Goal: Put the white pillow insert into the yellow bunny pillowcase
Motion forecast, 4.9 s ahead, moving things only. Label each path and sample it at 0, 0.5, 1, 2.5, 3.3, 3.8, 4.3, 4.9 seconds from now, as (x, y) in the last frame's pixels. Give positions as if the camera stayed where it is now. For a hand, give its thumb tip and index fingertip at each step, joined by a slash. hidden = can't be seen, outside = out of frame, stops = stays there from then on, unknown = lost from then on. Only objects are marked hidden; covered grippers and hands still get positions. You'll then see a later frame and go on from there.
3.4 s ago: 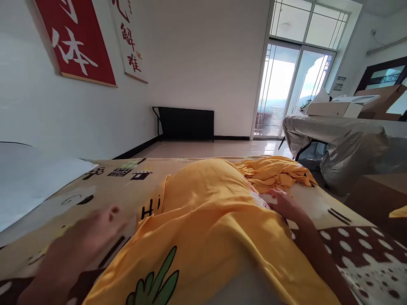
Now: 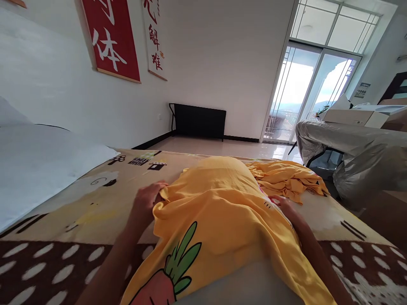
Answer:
yellow bunny pillowcase: (216, 216) (216, 215) (235, 201) (215, 174) (223, 167) stops
white pillow insert: (235, 286) (235, 286) (235, 286) (235, 286) (229, 255) (243, 184) (246, 209) (236, 222)

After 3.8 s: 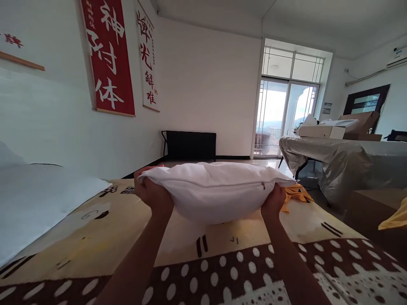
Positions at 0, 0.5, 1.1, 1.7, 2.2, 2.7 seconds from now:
white pillow insert: (216, 191) (216, 211) (216, 227) (214, 230) (213, 229) (205, 238)
left hand: (151, 176)/(153, 172) (166, 194)/(171, 201) (213, 212)/(213, 225) (226, 223)/(215, 240) (225, 220)/(220, 239) unknown
right hand: (274, 182)/(271, 184) (272, 192)/(268, 194) (225, 219)/(236, 228) (237, 214)/(222, 209) (235, 215)/(219, 227) (216, 230)/(212, 251)

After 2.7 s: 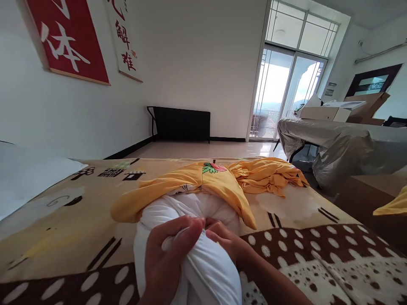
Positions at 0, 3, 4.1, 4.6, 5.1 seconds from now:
yellow bunny pillowcase: (194, 180) (199, 177) (204, 169) (203, 173) (203, 173)
right hand: (206, 232)/(201, 252) (201, 210)/(206, 216) unknown

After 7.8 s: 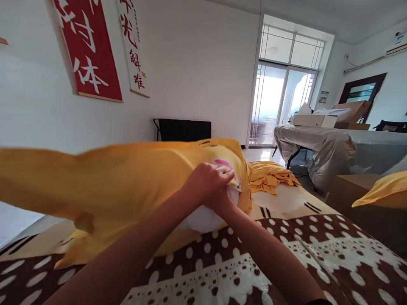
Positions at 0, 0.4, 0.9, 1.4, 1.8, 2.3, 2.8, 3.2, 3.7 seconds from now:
yellow bunny pillowcase: (143, 186) (147, 188) (154, 185) (155, 196) (159, 193) (161, 198) (183, 207) (177, 224) (174, 248)
white pillow insert: (205, 213) (202, 217) (200, 178) (200, 178) (200, 178) (200, 178) (200, 178) (194, 169) hidden
left hand: (217, 177)/(221, 181) (208, 187)/(211, 188) (207, 178)/(209, 181) (202, 208)/(202, 209) (193, 197)/(195, 197) (194, 204)/(195, 204) (147, 203)/(145, 208) (142, 177)/(129, 185) (141, 184)/(127, 191)
right hand: (198, 186)/(201, 180) (219, 214)/(215, 202) (234, 220)/(234, 219) (230, 210)/(224, 203) (222, 202)/(220, 198) (228, 196)/(228, 195) (245, 197)/(246, 200) (252, 169)/(251, 170) (252, 186)/(252, 189)

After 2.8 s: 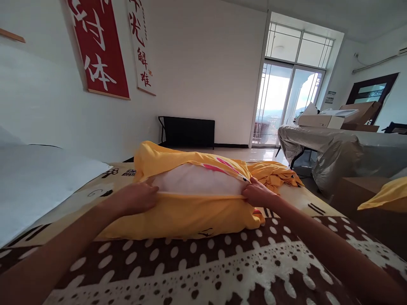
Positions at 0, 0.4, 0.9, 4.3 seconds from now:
yellow bunny pillowcase: (188, 203) (183, 219) (180, 242) (187, 232)
white pillow insert: (194, 180) (200, 165) hidden hidden
left hand: (154, 198)/(151, 203) (150, 172)/(137, 179) (150, 179)/(136, 185) (132, 165)/(110, 166)
right hand: (248, 196)/(249, 198) (256, 168)/(255, 169) (256, 184)/(256, 188) (259, 170)/(262, 168)

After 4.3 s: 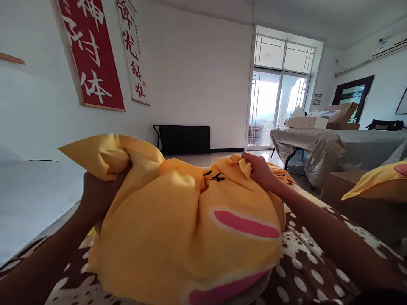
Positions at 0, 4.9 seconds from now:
yellow bunny pillowcase: (188, 220) (193, 210)
left hand: (139, 169)/(121, 171) (167, 195)/(171, 195)
right hand: (245, 168)/(248, 166) (230, 185)/(226, 187)

